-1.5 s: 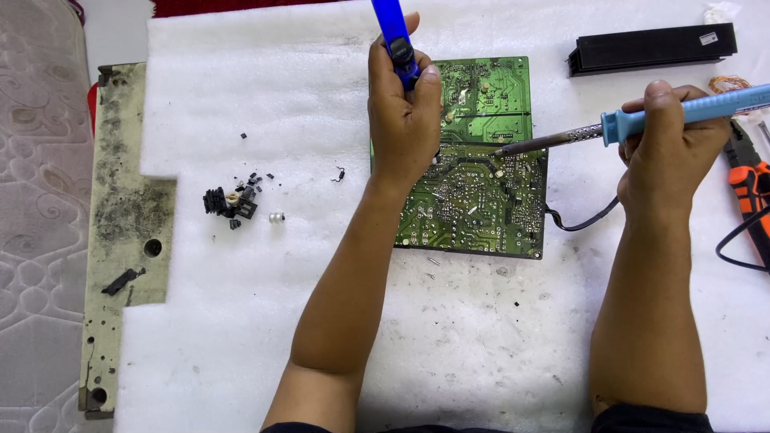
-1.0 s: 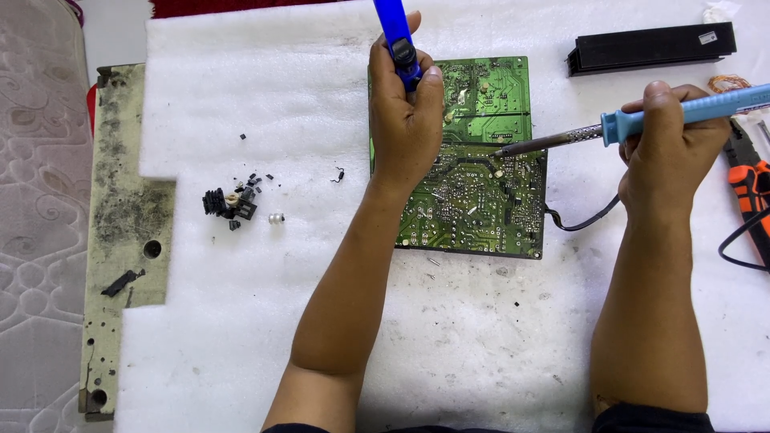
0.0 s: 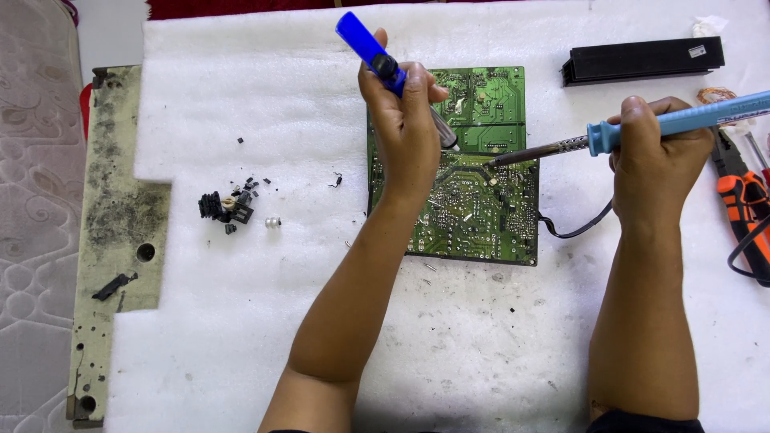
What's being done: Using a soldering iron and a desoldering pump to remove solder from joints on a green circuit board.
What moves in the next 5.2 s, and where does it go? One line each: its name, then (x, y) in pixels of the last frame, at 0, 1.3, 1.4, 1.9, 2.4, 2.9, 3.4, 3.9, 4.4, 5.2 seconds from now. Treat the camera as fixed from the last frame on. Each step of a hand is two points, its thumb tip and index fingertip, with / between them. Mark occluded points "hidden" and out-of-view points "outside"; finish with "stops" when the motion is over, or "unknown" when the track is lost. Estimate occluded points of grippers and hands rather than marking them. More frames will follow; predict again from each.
light blue soldering iron: (612, 136) (690, 124) (685, 127) (621, 137) (613, 137) (614, 138) (612, 138) (604, 139) stops
dark blue desoldering pump: (392, 76) (520, 102) (496, 100) (378, 76) (378, 77) (384, 77) (393, 80) (410, 69) (423, 73) (438, 84)
left hand: (413, 72)/(386, 38) (531, 130)/(519, 79) (523, 122)/(523, 90) (375, 60)/(388, 20) (374, 56)/(396, 37) (403, 61)/(412, 47) (417, 67)/(422, 57) (435, 80)/(430, 47) (449, 76)/(436, 37) (463, 89)/(450, 50)
right hand: (631, 100)/(629, 131) (740, 89)/(711, 126) (735, 94)/(713, 125) (648, 96)/(645, 129) (640, 97)/(633, 129) (642, 97)/(637, 130) (635, 104)/(627, 129) (620, 105)/(613, 129) (616, 111)/(620, 134) (611, 114)/(616, 136)

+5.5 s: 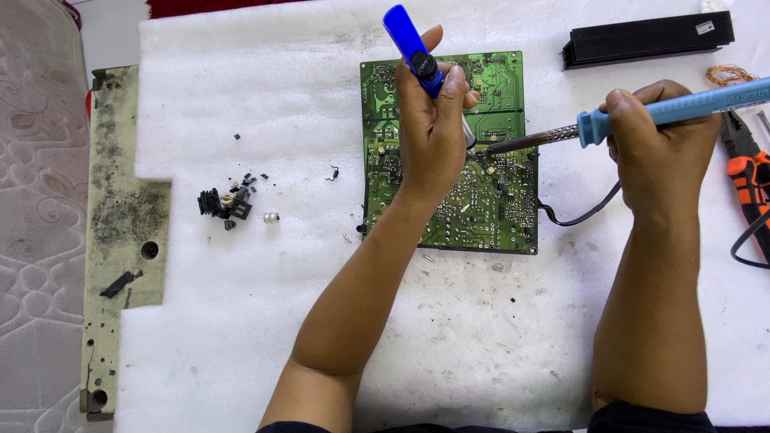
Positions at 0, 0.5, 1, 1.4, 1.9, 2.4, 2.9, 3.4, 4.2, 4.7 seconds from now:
light blue soldering iron: (602, 126) (603, 124) (690, 107) (638, 118) (616, 121) (616, 119) (613, 117) (607, 113) (606, 114) (608, 120)
dark blue desoldering pump: (426, 71) (428, 71) (457, 71) (391, 93) (357, 63) (366, 67) (369, 67) (394, 58) (427, 69) (430, 68)
left hand: (454, 75)/(438, 37) (455, 77)/(440, 36) (482, 91)/(477, 50) (364, 80)/(426, 112) (353, 51)/(363, 11) (373, 47)/(382, 29) (391, 53)/(391, 36) (420, 61)/(407, 25) (451, 71)/(436, 31) (457, 73)/(441, 33)
right hand: (613, 94)/(617, 119) (614, 86)/(615, 118) (732, 67)/(720, 97) (669, 74)/(668, 114) (640, 78)/(638, 113) (641, 79)/(642, 113) (634, 83)/(633, 112) (618, 86)/(618, 103) (616, 86)/(619, 105) (616, 90)/(624, 114)

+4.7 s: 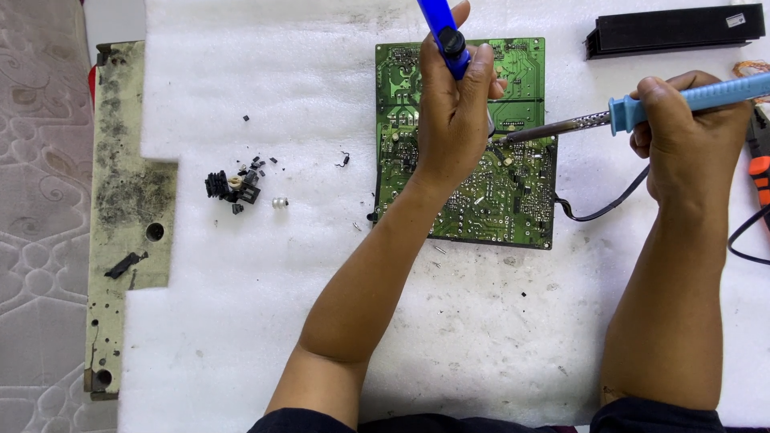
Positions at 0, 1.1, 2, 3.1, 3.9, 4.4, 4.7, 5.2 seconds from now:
light blue soldering iron: (634, 112) (630, 121) (652, 109) (637, 114) (631, 116) (630, 118) (630, 119) (644, 117)
dark blue desoldering pump: (454, 51) (457, 53) (393, 61) (414, 38) (453, 50) stops
left hand: (482, 56)/(467, 12) (484, 59)/(467, 12) (360, 22)/(422, 98) (443, 54)/(439, 18) (481, 59)/(473, 20) (476, 61)/(468, 22) (478, 61)/(470, 25) (477, 64)/(474, 25)
right hand: (645, 80)/(652, 106) (640, 90)/(653, 109) (682, 71)/(672, 105) (659, 75)/(657, 108) (644, 84)/(649, 108) (640, 85)/(654, 105) (639, 89)/(653, 109) (664, 82)/(671, 108)

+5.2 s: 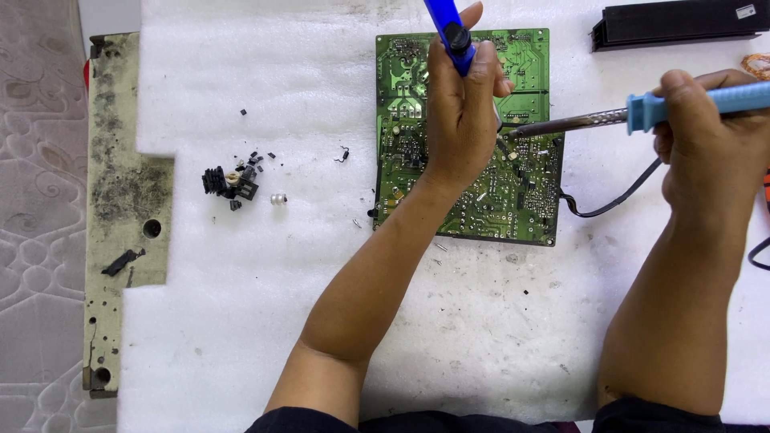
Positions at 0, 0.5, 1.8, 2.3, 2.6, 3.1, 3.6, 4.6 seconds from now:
light blue soldering iron: (652, 111) (673, 109) (647, 112) (649, 113) (642, 119) (632, 128) (624, 131) (680, 104)
dark blue desoldering pump: (458, 43) (451, 47) (400, 38) (421, 26) (433, 22) (444, 31) (447, 34) (463, 41)
left hand: (481, 56)/(479, 15) (445, 46)/(486, 54) (394, 23)/(417, 13) (453, 48)/(444, 10) (462, 35)/outside (469, 42)/(463, 5) (473, 46)/(463, 6) (485, 58)/(485, 20)
right hand: (673, 74)/(681, 101) (712, 65)/(720, 90) (675, 70)/(682, 99) (675, 74)/(679, 99) (658, 89)/(675, 101) (641, 99)/(656, 110) (633, 103)/(653, 120) (723, 62)/(708, 94)

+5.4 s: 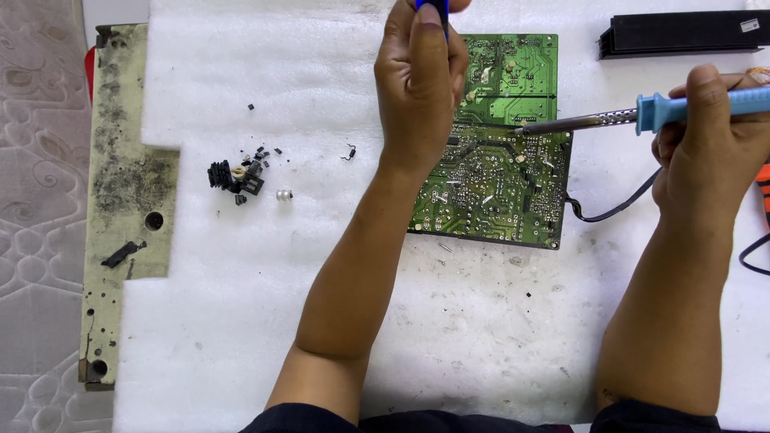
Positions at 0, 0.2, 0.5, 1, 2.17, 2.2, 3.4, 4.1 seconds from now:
light blue soldering iron: (662, 112) (659, 109) (655, 108) (645, 101) (639, 102) (639, 102) (649, 107) (647, 105)
dark blue desoldering pump: (433, 10) (425, 15) (424, 42) (427, 30) (470, 46) (471, 46) (420, 13) (460, 46)
left hand: (433, 15)/(462, 13) (435, 27)/(452, 14) (412, 23)/(454, 21) (450, 32)/(468, 27) (501, 57)/(490, 21) (501, 58)/(490, 23) (430, 15)/(441, 25) (492, 62)/(477, 22)
right hand: (706, 65)/(692, 102) (704, 62)/(675, 102) (690, 70)/(672, 102) (666, 66)/(667, 87) (654, 69)/(649, 94) (655, 69)/(649, 94) (676, 71)/(656, 97) (663, 75)/(667, 99)

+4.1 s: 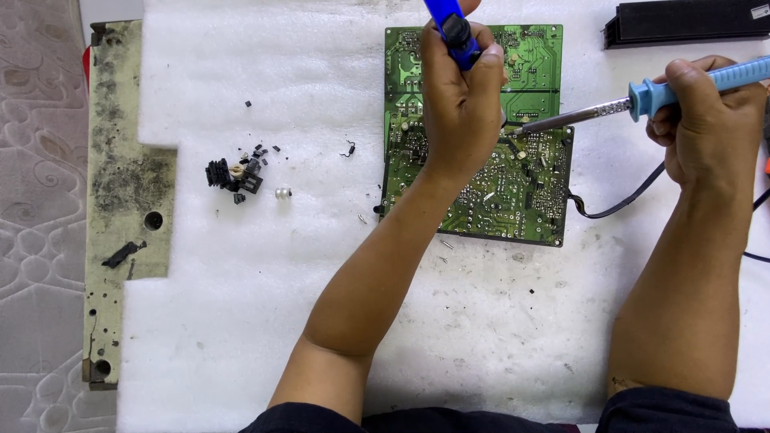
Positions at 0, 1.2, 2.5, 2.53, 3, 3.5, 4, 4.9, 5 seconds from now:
light blue soldering iron: (653, 96) (655, 103) (704, 91) (697, 95) (661, 101) (659, 102) stops
dark blue desoldering pump: (460, 38) (478, 41) (492, 44) (487, 41) (436, 35) (436, 24) (461, 20) (482, 32) (481, 32)
left hand: (493, 54)/(477, 13) (509, 55)/(493, 12) (527, 62)/(522, 22) (522, 58)/(521, 23) (422, 8)/(461, 19) (436, 31)/(463, 13) (492, 31)/outside (513, 50)/(498, 10) (512, 51)/(498, 15)
right hand: (670, 65)/(674, 90) (668, 73)/(681, 93) (744, 57)/(722, 83) (737, 58)/(715, 86) (690, 65)/(685, 93) (687, 69)/(693, 96) (677, 66)/(687, 87) stops

